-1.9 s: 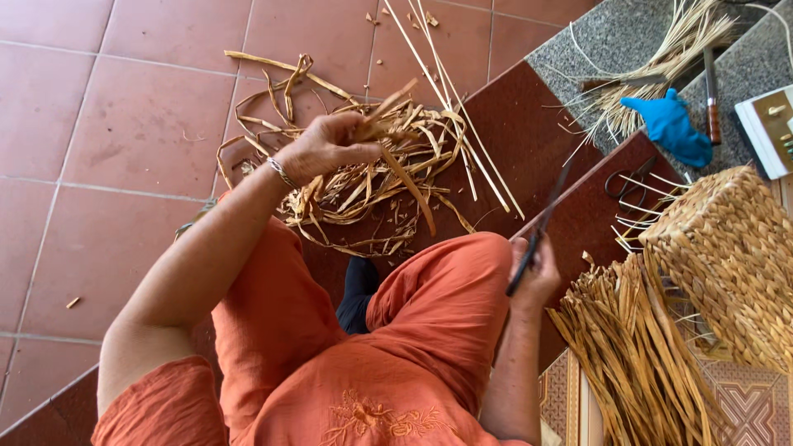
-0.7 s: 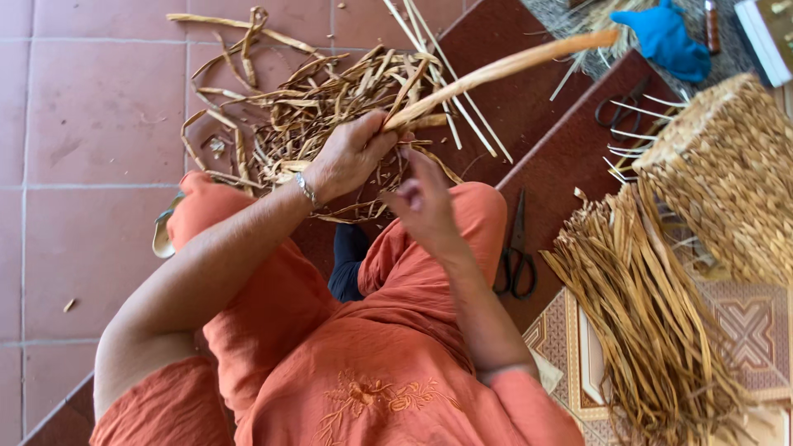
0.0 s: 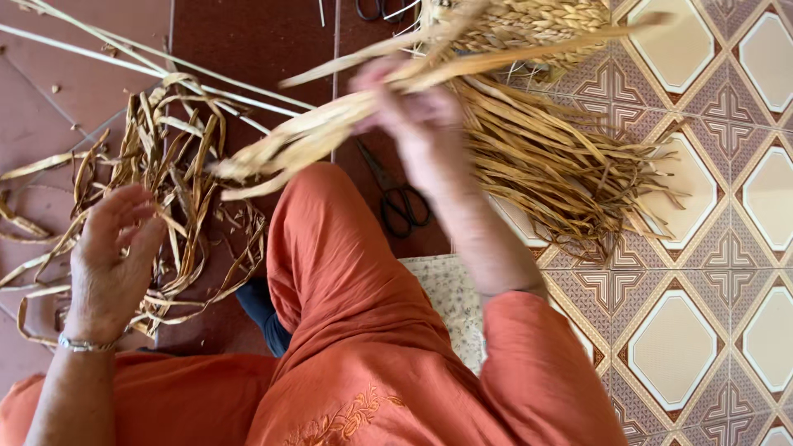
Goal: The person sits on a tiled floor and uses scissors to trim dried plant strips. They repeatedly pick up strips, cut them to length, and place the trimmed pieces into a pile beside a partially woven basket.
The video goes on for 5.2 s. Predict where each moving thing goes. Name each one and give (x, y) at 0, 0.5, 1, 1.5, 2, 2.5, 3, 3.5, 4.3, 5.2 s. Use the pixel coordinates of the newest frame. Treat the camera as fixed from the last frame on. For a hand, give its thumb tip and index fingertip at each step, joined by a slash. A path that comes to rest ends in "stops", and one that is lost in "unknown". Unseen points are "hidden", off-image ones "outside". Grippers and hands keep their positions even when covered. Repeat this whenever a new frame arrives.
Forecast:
bunch of dried plant strips: (365, 103) (543, 119) (526, 124) hidden hidden hidden hidden hidden hidden hidden
bunch of dried plant strips: hidden hidden hidden hidden hidden hidden (184, 249) (215, 258) (188, 277) (191, 307)
left hand: (159, 226)/(137, 191) (163, 231)/(158, 207) (168, 242)/(164, 219) (176, 266)/(170, 245) (171, 260)/(169, 253) (187, 234)/(123, 227) (202, 247)/(189, 245) (224, 264)/(218, 257) (142, 295)/(151, 274) (139, 288)/(141, 282)
right hand: (387, 100)/(371, 99) (665, 118)/(653, 121) (594, 136)/(606, 135) (464, 92)/(467, 72) (453, 76)/(455, 65) (207, 142)/(205, 144) (218, 162)/(218, 162) (193, 195)/(195, 211) (212, 278)/(198, 275) (197, 257)/(185, 264)

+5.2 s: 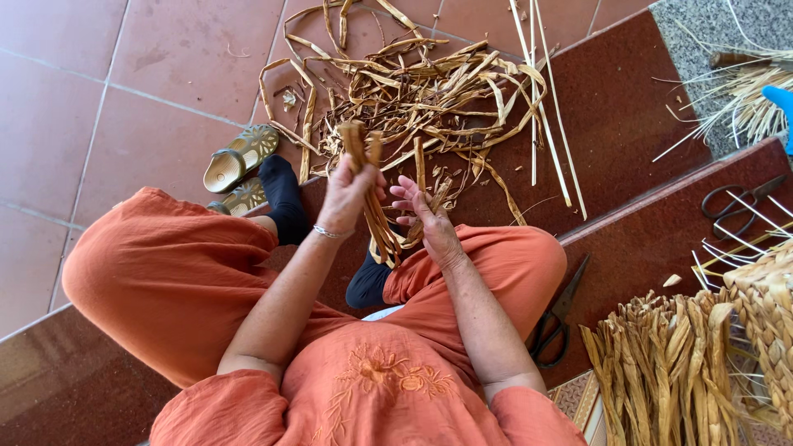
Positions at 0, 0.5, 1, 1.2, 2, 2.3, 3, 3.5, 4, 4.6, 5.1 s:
bunch of dried plant strips: (374, 211) (390, 215) (411, 212) (422, 205) (536, 172) (642, 149) (643, 126) (442, 192) (382, 149) (389, 120) (384, 107)
left hand: (372, 166)/(375, 162) (401, 189)/(407, 176) (418, 205)/(425, 196) (423, 203)/(433, 192) (457, 201)/(449, 197) (405, 163)/(398, 162) (446, 199)/(451, 192) (414, 77)/(437, 85) (401, 17)/(416, 31) (447, 60)/(451, 78) (440, 67)/(435, 102)
right hand: (418, 193)/(400, 182) (429, 193)/(412, 171) (428, 193)/(418, 172) (433, 188)/(427, 173) (655, 150)/(605, 150) outside (748, 74)/(708, 73) (480, 290)/(475, 283) (366, 281)/(362, 271) (396, 291)/(392, 257) (541, 306)/(569, 300)

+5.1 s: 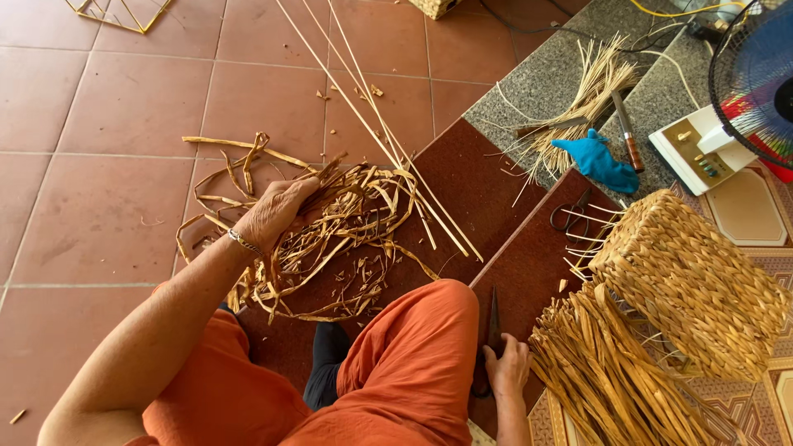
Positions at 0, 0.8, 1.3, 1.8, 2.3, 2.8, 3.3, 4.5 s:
large black scissors: (493, 339) (508, 343) (425, 287) (357, 261) (369, 267) (357, 286) (327, 300) (335, 282)
bunch of dried plant strips: (283, 217) (276, 223) (284, 221) (286, 225) (286, 228) (272, 213) (266, 221) (272, 229)
left hand: (315, 180)/(321, 204) (309, 185)/(318, 191) (304, 200)/(311, 200) (311, 208)/(313, 211) (313, 209)/(311, 209) (296, 204)/(307, 206) (290, 202)/(301, 209) (298, 211)/(308, 215)
right hand: (486, 349)/(505, 334) (509, 347)/(510, 340) (426, 313)/(417, 278) (347, 294)/(365, 252) (366, 294)/(361, 273) (387, 306)/(335, 300) (353, 309)/(307, 318) (368, 278)/(313, 298)

